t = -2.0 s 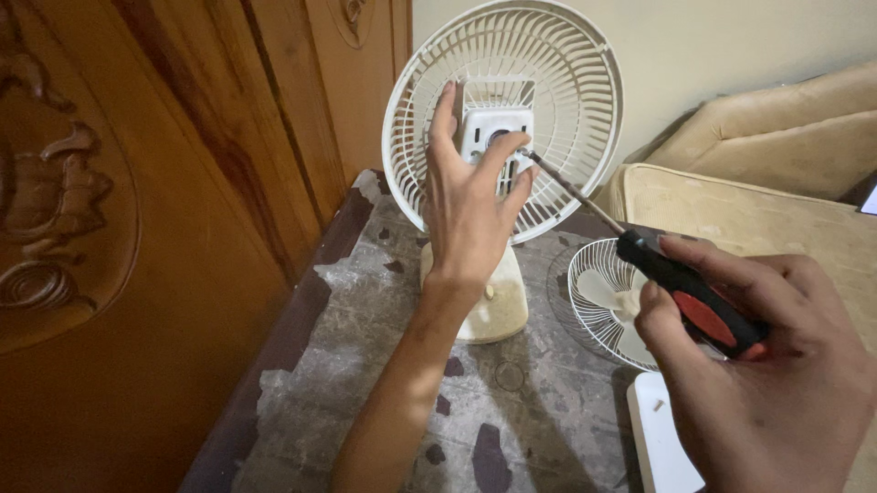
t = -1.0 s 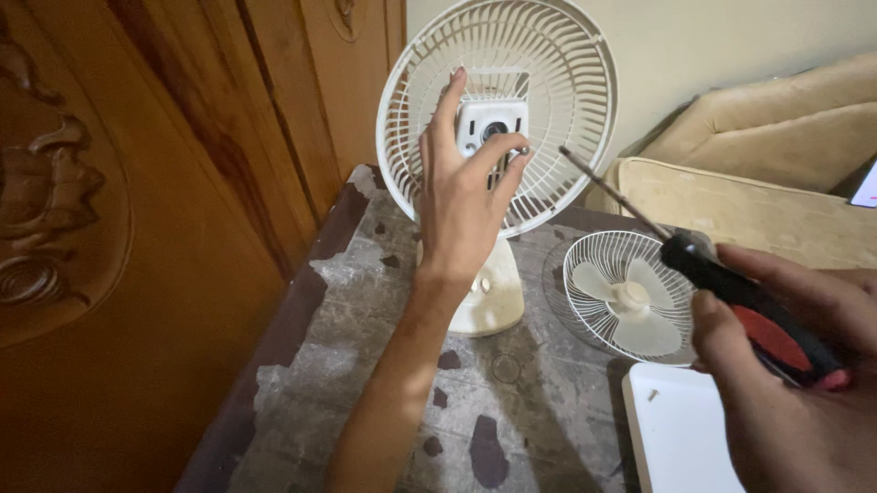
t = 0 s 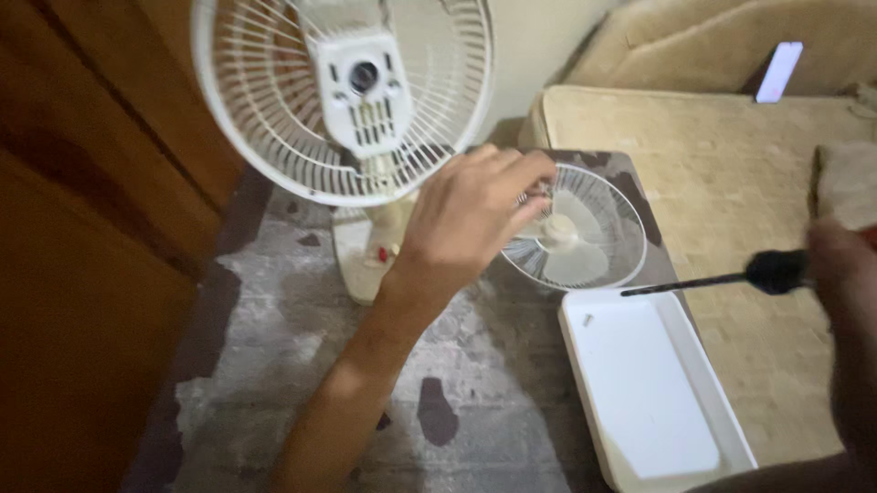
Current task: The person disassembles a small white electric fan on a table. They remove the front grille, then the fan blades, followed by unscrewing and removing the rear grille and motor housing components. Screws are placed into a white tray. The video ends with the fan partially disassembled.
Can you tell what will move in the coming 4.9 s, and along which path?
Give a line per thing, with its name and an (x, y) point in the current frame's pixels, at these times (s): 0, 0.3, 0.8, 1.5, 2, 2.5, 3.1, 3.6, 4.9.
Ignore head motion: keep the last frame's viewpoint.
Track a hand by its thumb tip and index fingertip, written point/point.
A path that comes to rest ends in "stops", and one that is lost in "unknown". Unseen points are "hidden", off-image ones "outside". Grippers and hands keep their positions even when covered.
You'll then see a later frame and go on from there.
black and red screwdriver: (776, 271) (765, 279) (709, 299) (677, 300) (525, 283) (464, 270) (465, 308) (452, 283) (451, 310)
small metal screw: (522, 200) (539, 231) (564, 277) (594, 334) stops
white plastic rear fan grille: (352, 68) (352, 68) (352, 68) (352, 68) (352, 68) (352, 68) (352, 68) (359, 62) (379, 72)
left hand: (541, 205)/(541, 182) (591, 289)/(615, 275) (603, 314)/(616, 311) (594, 273)/(606, 237) (431, 129)/(416, 87) (210, 72)/(188, 38) (252, 99)/(186, 36) (208, 97)/(180, 26) (193, 87)/(177, 21)
right hand: (812, 251)/(838, 252) (780, 241)/(833, 204) (711, 291)/(732, 277) (696, 308)/(717, 262) (549, 301)/(556, 254) (483, 284)/(500, 261) (488, 328)/(493, 288) (475, 315)/(477, 298) (487, 101)/(479, 72)

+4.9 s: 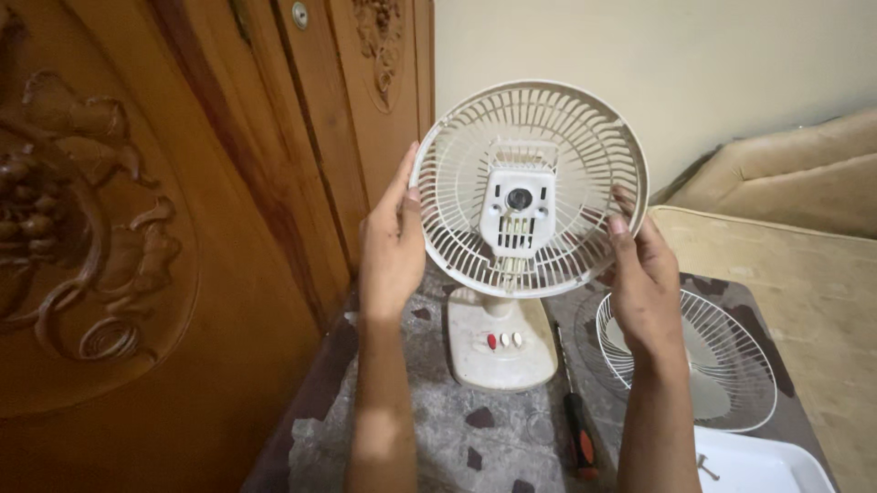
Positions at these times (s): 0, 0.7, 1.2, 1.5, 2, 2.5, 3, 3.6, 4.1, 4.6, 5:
white plastic rear fan grille: (528, 189) (530, 186) (529, 186) (527, 187) (527, 190) (524, 187) (537, 186) (620, 176) (675, 198) (743, 232) (704, 286)
left hand: (410, 189)/(412, 148) (407, 188)/(426, 169) (406, 190)/(422, 167) (405, 189)/(423, 165) (400, 191)/(418, 168) (394, 192)/(410, 167) (402, 193)/(417, 165) (455, 195)/(472, 165) (515, 214)/(527, 174) (615, 250)/(610, 196) (612, 276)/(618, 258)
right hand: (618, 223)/(611, 199) (642, 215)/(608, 196) (642, 216)/(621, 187) (643, 215)/(620, 189) (645, 218)/(620, 190) (652, 221)/(629, 191) (671, 221)/(639, 196) (771, 229)/(728, 194) (849, 255)/(794, 220) outside/(859, 257) (826, 314)/(778, 311)

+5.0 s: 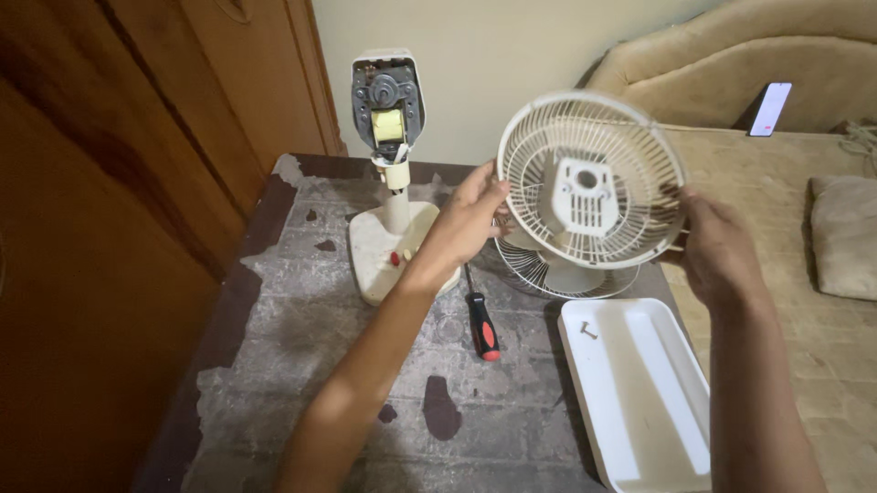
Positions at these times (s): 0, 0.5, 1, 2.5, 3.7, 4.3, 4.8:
white plastic rear fan grille: (591, 179) (578, 215) (571, 221) stops
left hand: (505, 182)/(512, 163) (503, 212)/(511, 203) (501, 219)/(508, 209) (487, 175)/(480, 148) (380, 141)/(354, 99) (377, 145)/(350, 101) (381, 148)/(350, 106)
right hand: (693, 190)/(656, 194) (658, 218)/(634, 225) (650, 220)/(638, 227) (619, 195)/(654, 174) (432, 127)/(404, 116) (424, 132)/(402, 117) (425, 134)/(407, 113)

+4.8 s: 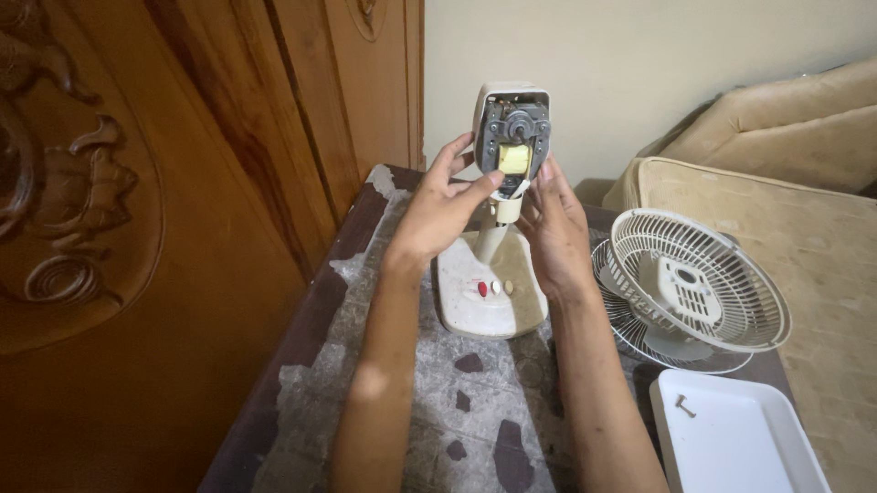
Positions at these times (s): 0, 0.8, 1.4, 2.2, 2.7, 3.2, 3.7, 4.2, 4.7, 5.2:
white fan body with motor and base: (504, 214) (502, 213) (503, 210) (497, 204) (489, 207) (485, 204) (484, 206) (481, 209) (488, 209) (489, 210)
left hand: (500, 174)/(472, 129) (523, 206)/(477, 137) (517, 222)/(486, 196) (508, 212)/(491, 193) (495, 211)/(493, 190) (499, 204)/(493, 185) (502, 200)/(488, 185) (497, 203)/(491, 167) (490, 321)/(445, 237) (473, 319)/(462, 242)
right hand: (550, 167)/(528, 142) (549, 173)/(519, 168) (495, 260)/(491, 234) (482, 241)/(480, 221) (481, 240)/(485, 210) (475, 239)/(488, 210) (467, 240)/(493, 213) (477, 253)/(496, 214) (471, 269)/(469, 224) (470, 257)/(474, 231)

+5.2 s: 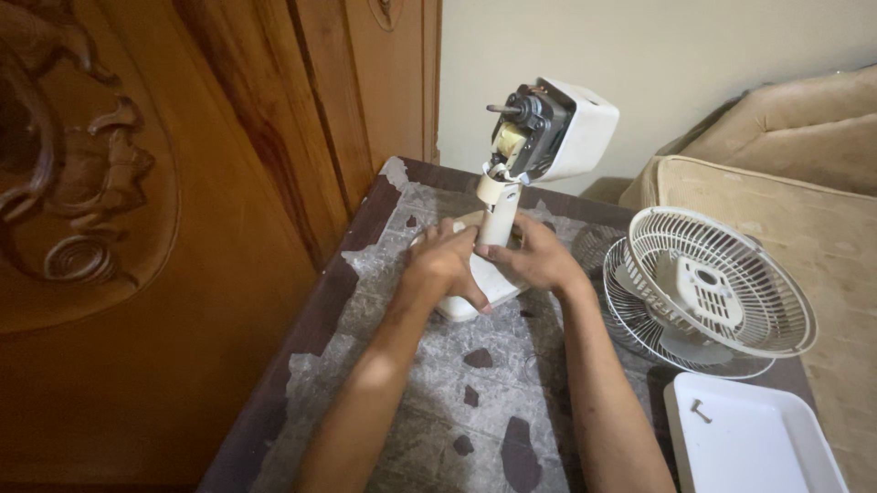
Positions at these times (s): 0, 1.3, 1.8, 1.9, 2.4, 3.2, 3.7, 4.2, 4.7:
white fan body with motor and base: (500, 204) (502, 207) (506, 207) (504, 204) (502, 204) (502, 213) (492, 217) (480, 221) (480, 219)
left hand: (482, 316)/(473, 236) (448, 308)/(480, 229) (479, 235)/(467, 180) (483, 210)/(475, 164) (489, 201)/(482, 171) (489, 209)/(479, 151) (504, 257)/(464, 155) (484, 245)/(444, 118) (486, 208)/(451, 121)
right hand: (481, 253)/(485, 226) (485, 246)/(496, 229) (499, 225)/(503, 195) (503, 218)/(505, 193) (502, 217)/(500, 200) (489, 208)/(506, 193) (498, 225)/(505, 219) (569, 208)/(559, 163) (539, 202)/(553, 133)

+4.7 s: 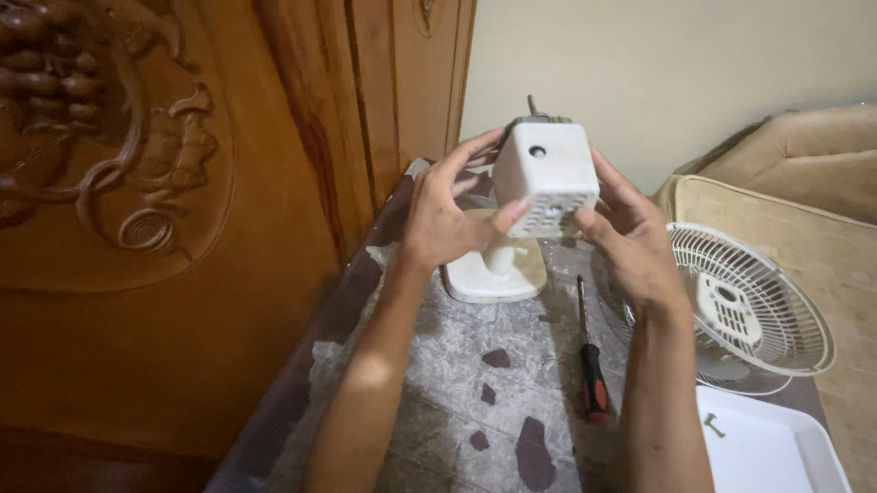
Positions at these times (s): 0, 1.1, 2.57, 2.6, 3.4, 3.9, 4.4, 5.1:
black and red screwdriver: (589, 353) (589, 353) (589, 353) (589, 353) (594, 358) (640, 319) (642, 248) (700, 226)
left hand: (524, 215)/(494, 132) (517, 171)/(486, 134) (626, 311)/(640, 275) (622, 319)/(640, 286) (574, 353)/(594, 351) (615, 327)/(638, 302) (632, 269)/(645, 224) (536, 177)/(524, 111)
right hand: (573, 212)/(589, 149) (576, 179)/(570, 146) (609, 321)/(608, 303) (609, 329)/(607, 309) (580, 392)/(607, 398) (637, 339)/(654, 337) (655, 259)/(716, 233) (732, 283)/(829, 261)

